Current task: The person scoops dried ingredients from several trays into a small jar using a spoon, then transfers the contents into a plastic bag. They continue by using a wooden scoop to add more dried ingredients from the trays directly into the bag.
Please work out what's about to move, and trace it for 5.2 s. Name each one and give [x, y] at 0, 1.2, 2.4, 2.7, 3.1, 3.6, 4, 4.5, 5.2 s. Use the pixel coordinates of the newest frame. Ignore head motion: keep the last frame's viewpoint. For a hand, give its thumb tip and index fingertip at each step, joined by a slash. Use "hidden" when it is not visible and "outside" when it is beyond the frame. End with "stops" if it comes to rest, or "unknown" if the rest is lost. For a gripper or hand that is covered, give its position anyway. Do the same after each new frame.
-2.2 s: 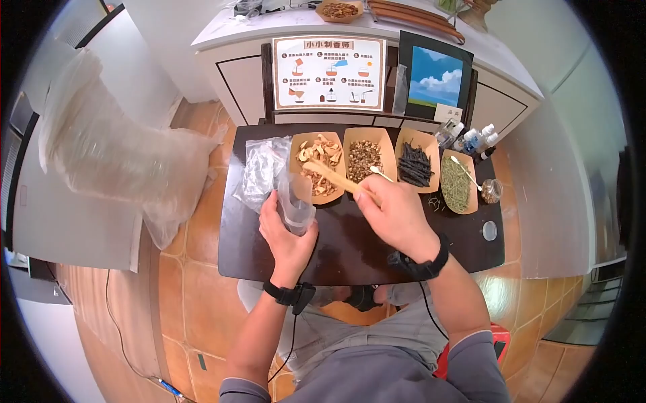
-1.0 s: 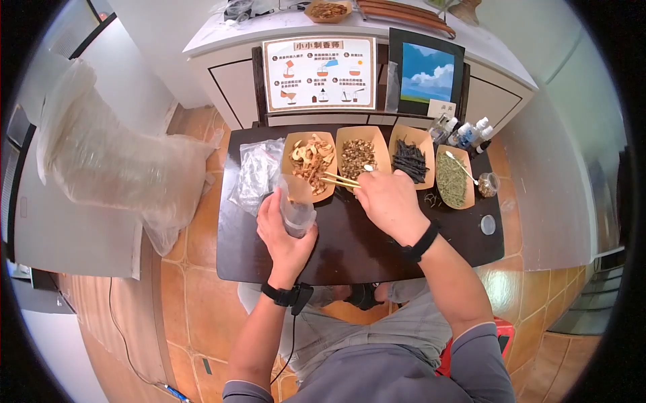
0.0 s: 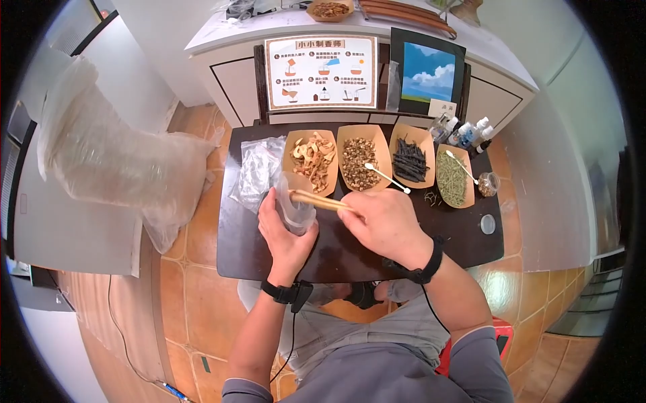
wooden tongs: [325, 203] [323, 202] [335, 182] [340, 176] [326, 206] [336, 191] [334, 192] [344, 194] [352, 180]
right hand: [344, 213]/[351, 211] [341, 217]/[351, 216] [342, 187]/[353, 195] [351, 185]/[357, 190] [342, 214]/[349, 214] [346, 202]/[359, 202] [344, 203]/[356, 204] [357, 208]/[364, 209] [366, 194]/[375, 196]

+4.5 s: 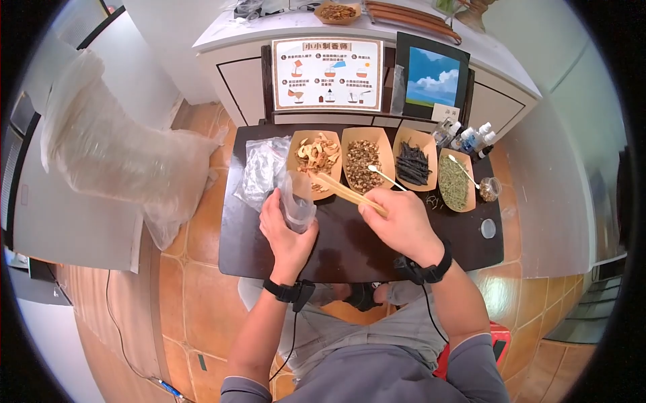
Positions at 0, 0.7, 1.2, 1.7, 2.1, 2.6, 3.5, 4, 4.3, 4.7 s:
wooden tongs: [348, 194] [356, 180] [350, 176] [345, 175] [342, 177] [331, 185] [332, 189] [347, 178] [348, 177] [355, 170]
right hand: [360, 208]/[367, 210] [370, 195]/[379, 198] [362, 186]/[370, 187] [357, 183]/[366, 188] [355, 184]/[364, 190] [344, 197]/[355, 198] [345, 200]/[354, 199] [356, 187]/[367, 191] [358, 186]/[366, 189] [369, 178]/[371, 182]

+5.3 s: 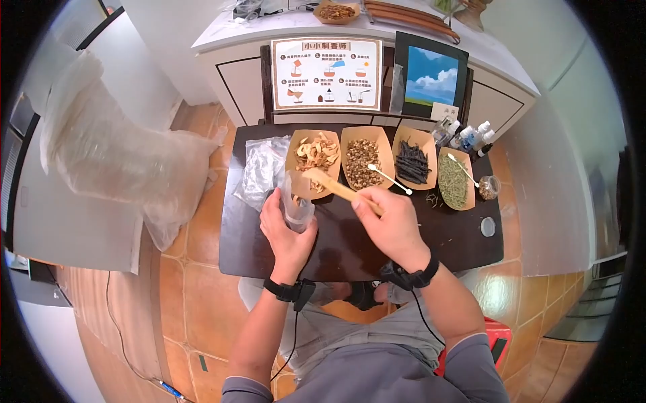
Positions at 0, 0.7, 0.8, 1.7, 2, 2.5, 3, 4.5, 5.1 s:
right hand: [356, 201]/[358, 202] [357, 189]/[368, 192] [355, 191]/[366, 194] [353, 199]/[357, 201] [349, 205]/[354, 206] [367, 193]/[375, 192] [355, 190]/[363, 187] [359, 212]/[361, 211] [361, 212]/[362, 210]

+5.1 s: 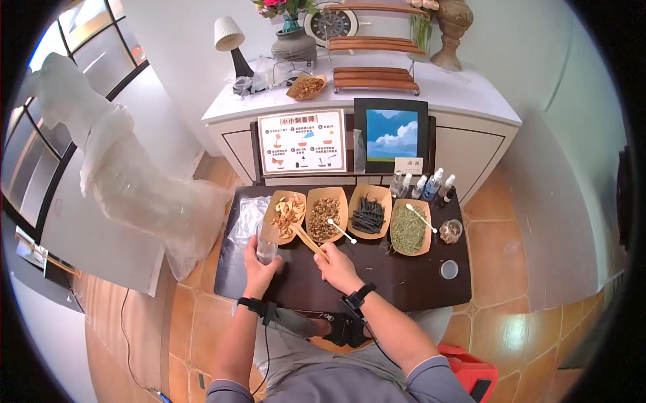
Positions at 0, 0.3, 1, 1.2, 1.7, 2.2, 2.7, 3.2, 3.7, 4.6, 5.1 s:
wooden tongs: [309, 242] [309, 244] [298, 233] [301, 233] [296, 244] [283, 242] [285, 234] [289, 234] [292, 227] [296, 237] [301, 234]
right hand: [315, 256]/[319, 255] [314, 257]/[319, 255] [311, 242]/[313, 243] [314, 243]/[316, 244] [308, 260]/[310, 262] [302, 250]/[303, 246] [301, 241]/[304, 241] [303, 246]/[309, 246] [304, 244]/[313, 248] [308, 245]/[316, 245] [310, 242]/[320, 243]

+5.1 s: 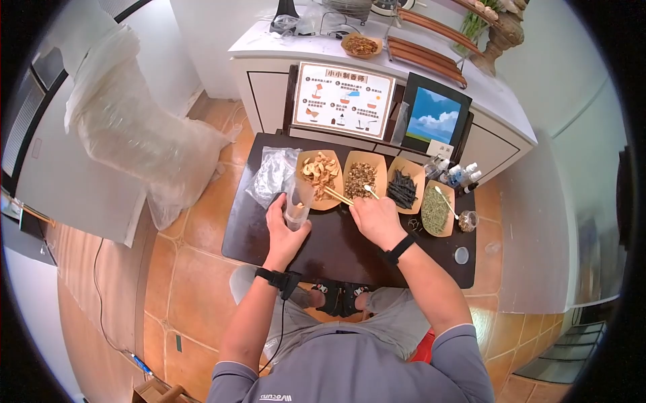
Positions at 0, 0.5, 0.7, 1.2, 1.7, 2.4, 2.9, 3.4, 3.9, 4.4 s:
small translucent plastic bag: [299, 205] [299, 205] [299, 205] [299, 205] [293, 204] [293, 204] [294, 204] [296, 204] [280, 203] [283, 203]
wooden tongs: [341, 197] [341, 192] [324, 206] [343, 192] [330, 198] [326, 200] [328, 198] [331, 199] [332, 198] [319, 199]
right hand: [351, 208]/[360, 211] [354, 208]/[363, 214] [344, 216]/[352, 221] [349, 203]/[360, 209] [340, 206]/[350, 211] [338, 207]/[347, 218] [341, 206]/[344, 213] [346, 210]/[351, 215] [342, 208]/[353, 211] [330, 208]/[341, 209]

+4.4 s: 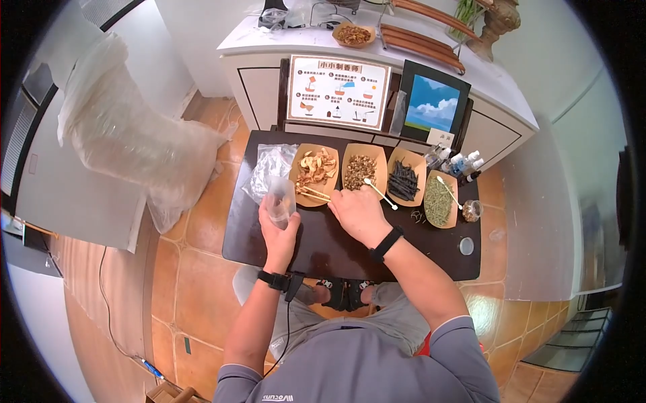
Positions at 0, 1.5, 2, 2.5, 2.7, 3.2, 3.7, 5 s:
small translucent plastic bag: [281, 201] [282, 202] [284, 202] [285, 203] [285, 202] [288, 203] [290, 203] [295, 203]
wooden tongs: [318, 195] [315, 196] [317, 184] [319, 182] [316, 180] [341, 164] [339, 186] [341, 187]
right hand: [329, 205]/[340, 205] [327, 207]/[337, 207] [327, 196]/[337, 198] [329, 194]/[337, 196] [327, 194]/[334, 196] [348, 178]/[357, 182] [350, 195]/[360, 201] [353, 196]/[360, 206]

